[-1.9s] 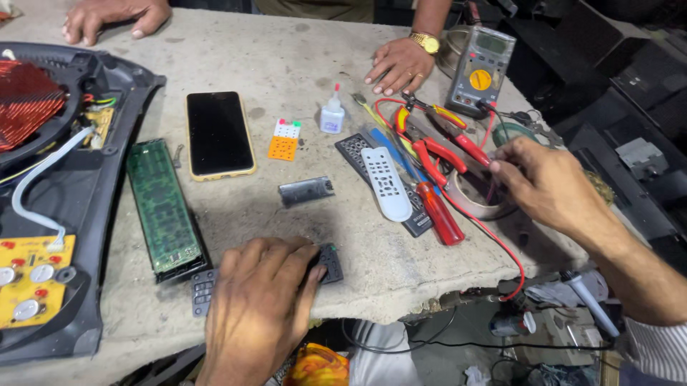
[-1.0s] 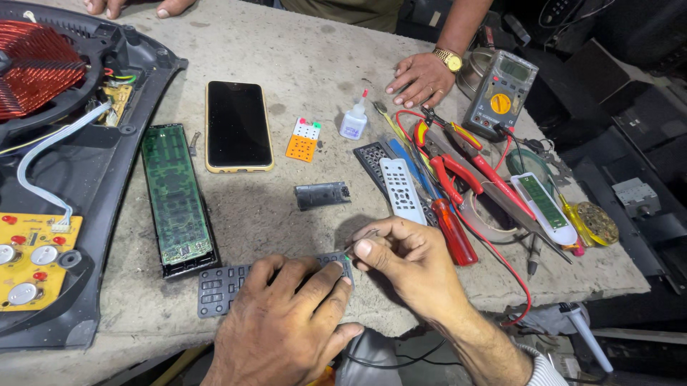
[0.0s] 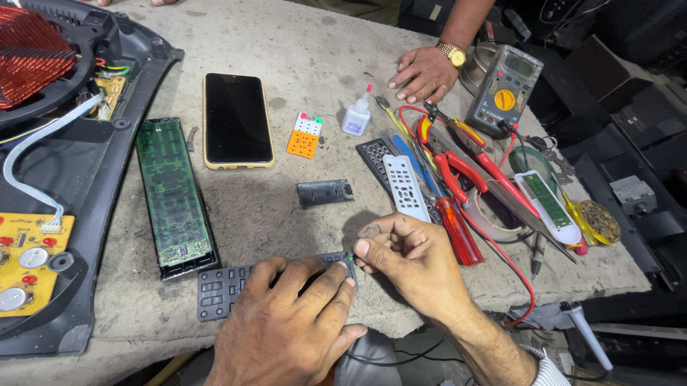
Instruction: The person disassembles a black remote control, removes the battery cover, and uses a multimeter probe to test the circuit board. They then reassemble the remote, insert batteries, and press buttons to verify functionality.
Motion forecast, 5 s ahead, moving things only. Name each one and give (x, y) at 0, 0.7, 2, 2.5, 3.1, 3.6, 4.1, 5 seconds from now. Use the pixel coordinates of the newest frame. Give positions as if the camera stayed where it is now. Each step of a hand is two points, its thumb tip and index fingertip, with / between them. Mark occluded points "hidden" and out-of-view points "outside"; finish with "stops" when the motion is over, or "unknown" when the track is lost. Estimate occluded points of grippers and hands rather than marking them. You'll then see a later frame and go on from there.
black rubber keypad sheet: (275, 283) (275, 283) (275, 283) (275, 283) (275, 283) (275, 283) (275, 283) (297, 253)
black remote front shell: (383, 179) (383, 179) (383, 179) (383, 179) (383, 179) (401, 210) (451, 172) (221, 256)
white remote faceplate: (406, 192) (406, 192) (406, 192) (403, 191) (442, 149) stops
small metal blade: (353, 252) (353, 253) (376, 234) stops
left hand: (360, 337)/(348, 282) (361, 339)/(348, 284) (259, 258)/(243, 227) (352, 215)/(345, 197) (374, 179)/(386, 180) (395, 179)/(399, 176) (438, 152)/(426, 62) (185, 238)/(202, 189)
right hand: (364, 247)/(362, 235) (363, 248)/(361, 238) (524, 229)/(520, 217) (403, 239)/(430, 226) (439, 183)/(465, 168) (433, 221)/(454, 200) (481, 219)/(470, 194) (342, 232)/(350, 215)

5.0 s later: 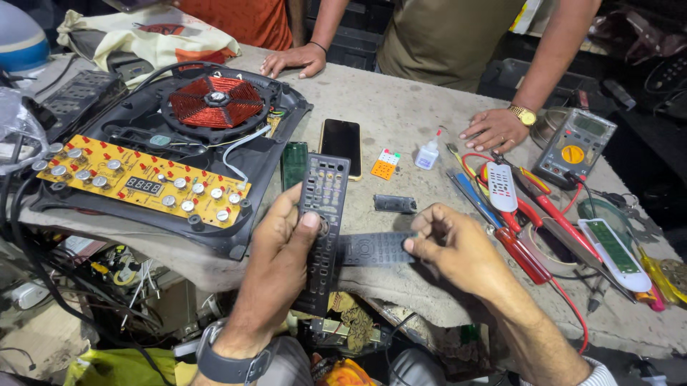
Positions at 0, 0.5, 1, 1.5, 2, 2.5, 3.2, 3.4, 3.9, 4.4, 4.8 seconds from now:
black rubber keypad sheet: (370, 250) (472, 208) (384, 253) (378, 252) (380, 251) (380, 254) outside outside outside outside outside
black remote front shell: (321, 234) (359, 237) (381, 253) (363, 245) (366, 248) (367, 251) (411, 377) outside outside outside outside
left hand: (307, 210)/(319, 188) (326, 197)/(373, 190) (358, 207)/(404, 216) (350, 208)/(396, 218) (356, 208)/(400, 220) (349, 203)/(401, 218) (397, 337)/(418, 326) outside/(411, 366) outside outside outside
right hand: (407, 243)/(416, 232) (485, 170)/(474, 150) (378, 194)/(379, 186) (384, 193)/(385, 183) (387, 185)/(397, 180) (381, 209)/(376, 179) (429, 319)/(412, 326) (414, 377)/(402, 372) outside/(388, 384) outside outside

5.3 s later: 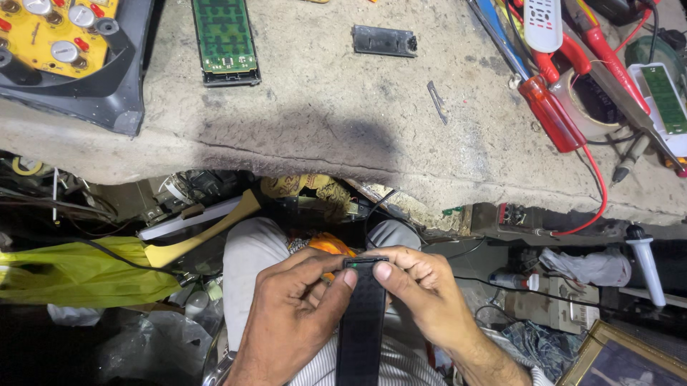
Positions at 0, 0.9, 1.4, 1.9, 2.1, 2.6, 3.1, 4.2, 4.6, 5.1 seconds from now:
black rubber keypad sheet: (362, 324) (371, 310) (354, 262) (356, 261) (353, 257) (476, 174) (537, 82) (529, 84) (525, 93) (544, 98)
black remote front shell: (362, 326) (371, 313) (356, 267) (358, 266) (356, 261) (478, 180) (544, 88) (534, 89) (530, 98) (547, 103)
left hand: (351, 278)/(353, 265) (312, 256)/(361, 242) (317, 224)/(372, 207) (309, 211)/(367, 191) (300, 216)/(358, 191) (432, 114)/(427, 94) outside/(474, 24) (504, 11)/(494, 36) (502, 21)/(478, 37) (495, 22)/(477, 32)
right hand: (381, 272)/(364, 263) (385, 260)/(381, 243) (350, 315)/(359, 236) (367, 306)/(363, 248) (357, 321)/(363, 255) (484, 278)/(477, 142) (575, 142)/(500, 47) (561, 134)/(525, 44) (547, 142)/(514, 55) (575, 164)/(520, 59)

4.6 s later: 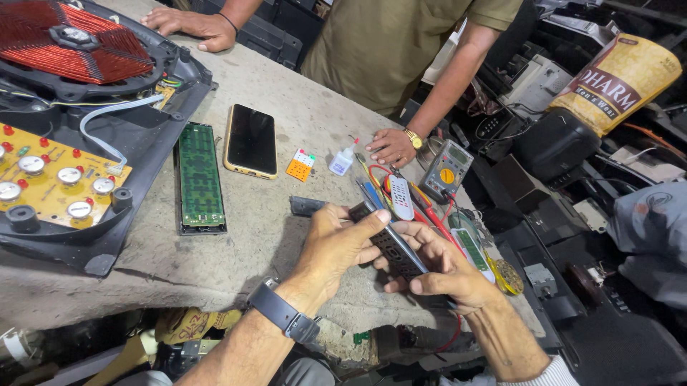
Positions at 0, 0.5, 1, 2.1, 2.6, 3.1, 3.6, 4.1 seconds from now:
black rubber keypad sheet: (398, 253) (409, 257) (387, 271) (374, 290) (380, 325) (343, 384) outside outside
black remote front shell: (401, 256) (411, 260) (388, 274) (375, 295) (384, 326) (345, 377) outside outside
left hand: (380, 213)/(367, 216) (377, 213)/(366, 213) (356, 243)/(365, 218) (358, 296)/(353, 240) (332, 364)/(331, 293) outside/(339, 385) outside outside
right hand: (415, 285)/(389, 229) (432, 300)/(393, 232) (400, 333)/(371, 240) (405, 342)/(358, 268) (405, 359)/(383, 298) (373, 385)/(350, 327) (387, 372)/(385, 329) outside

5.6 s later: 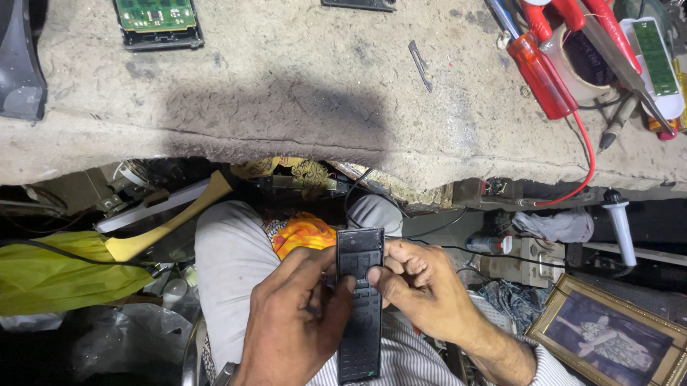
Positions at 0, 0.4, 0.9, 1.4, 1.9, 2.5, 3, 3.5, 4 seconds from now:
black rubber keypad sheet: (360, 313) (361, 313) (362, 316) (373, 312) (371, 321) (425, 241) (510, 86) (552, 55) (558, 54)
black remote front shell: (360, 306) (361, 304) (363, 308) (372, 304) (372, 312) (416, 231) (500, 81) (540, 48) (547, 47)
left hand: (345, 289)/(337, 252) (349, 300)/(348, 272) (349, 298)/(348, 280) (355, 321)/(354, 263) (353, 300)/(355, 247) (371, 211)/(379, 115) (435, 8)/outside outside outside
right hand: (374, 276)/(361, 259) (368, 292)/(357, 255) (361, 293)/(358, 251) (367, 293)/(363, 244) (367, 295)/(360, 249) (467, 292)/(440, 177) (528, 227)/(533, 27) outside outside

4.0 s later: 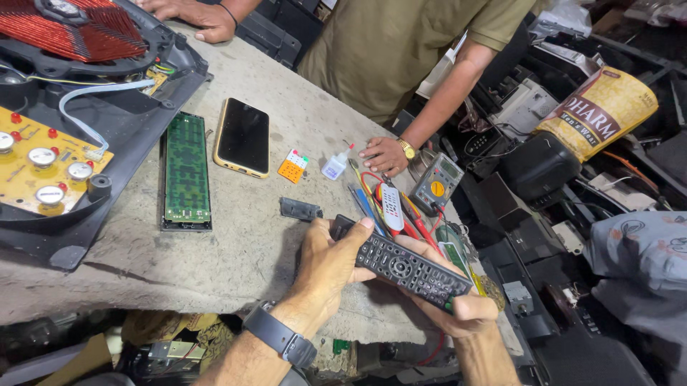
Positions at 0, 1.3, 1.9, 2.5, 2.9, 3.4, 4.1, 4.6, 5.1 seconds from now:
black rubber keypad sheet: (406, 269) (413, 257) (414, 257) (423, 244) (402, 230) (404, 232) (404, 232) (406, 225) (410, 231)
black remote front shell: (400, 265) (405, 254) (407, 254) (418, 244) (399, 233) (400, 236) (401, 236) (402, 230) (407, 234)
left hand: (366, 221)/(351, 225) (362, 225)/(350, 225) (365, 224)/(352, 226) (392, 243)/(395, 228) (379, 229)/(384, 223) (381, 233)/(387, 229) (387, 232)/(389, 232) (390, 230)/(388, 220) (385, 233)/(384, 226)
right hand: (461, 298)/(398, 238) (386, 261)/(403, 232) (378, 255)/(396, 231) (386, 257)/(406, 234) (401, 248)/(406, 236) (426, 243)/(415, 228) (424, 240)/(404, 223) (409, 239)/(409, 213) (407, 249)/(426, 212)

